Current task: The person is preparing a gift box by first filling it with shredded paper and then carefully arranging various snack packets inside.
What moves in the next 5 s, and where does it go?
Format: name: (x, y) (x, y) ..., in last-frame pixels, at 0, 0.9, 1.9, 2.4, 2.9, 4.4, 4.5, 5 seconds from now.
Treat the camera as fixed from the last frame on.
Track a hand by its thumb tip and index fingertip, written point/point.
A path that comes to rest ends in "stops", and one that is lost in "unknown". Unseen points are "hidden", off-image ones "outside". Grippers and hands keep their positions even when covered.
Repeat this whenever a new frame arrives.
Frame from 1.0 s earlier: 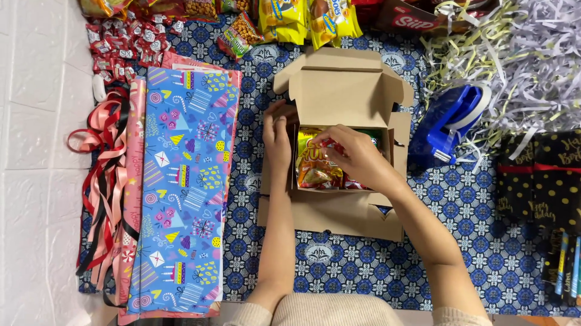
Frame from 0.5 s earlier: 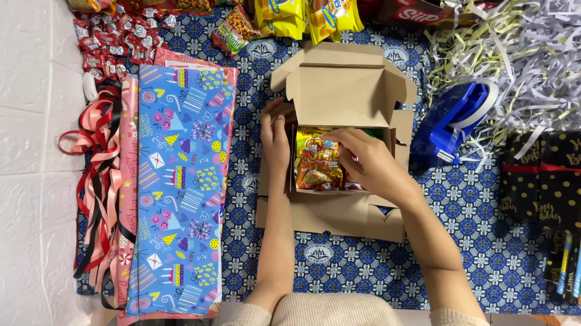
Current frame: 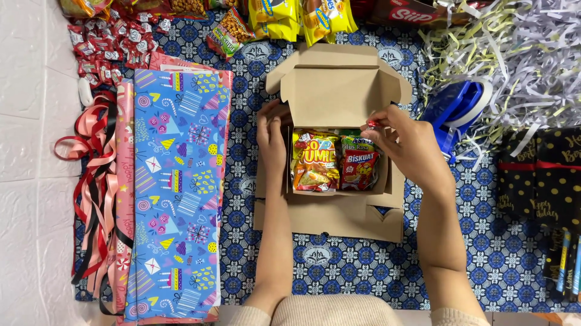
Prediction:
small red and white wrapped candy: (373, 125) (379, 129) (361, 139) stops
left hand: (278, 117)/(278, 101) (277, 118)/(278, 102) (279, 116)/(279, 101) (280, 116)/(280, 100) (282, 116)/(279, 101) (272, 118)/(280, 98) (272, 116)/(285, 94) (290, 140)/(292, 110)
right hand: (368, 134)/(369, 122) (366, 136)/(373, 129) (358, 164)/(356, 157) (371, 145)/(365, 136) (397, 133)/(396, 128) (415, 108)/(396, 87) (419, 109)/(394, 89) (392, 142)/(387, 104)

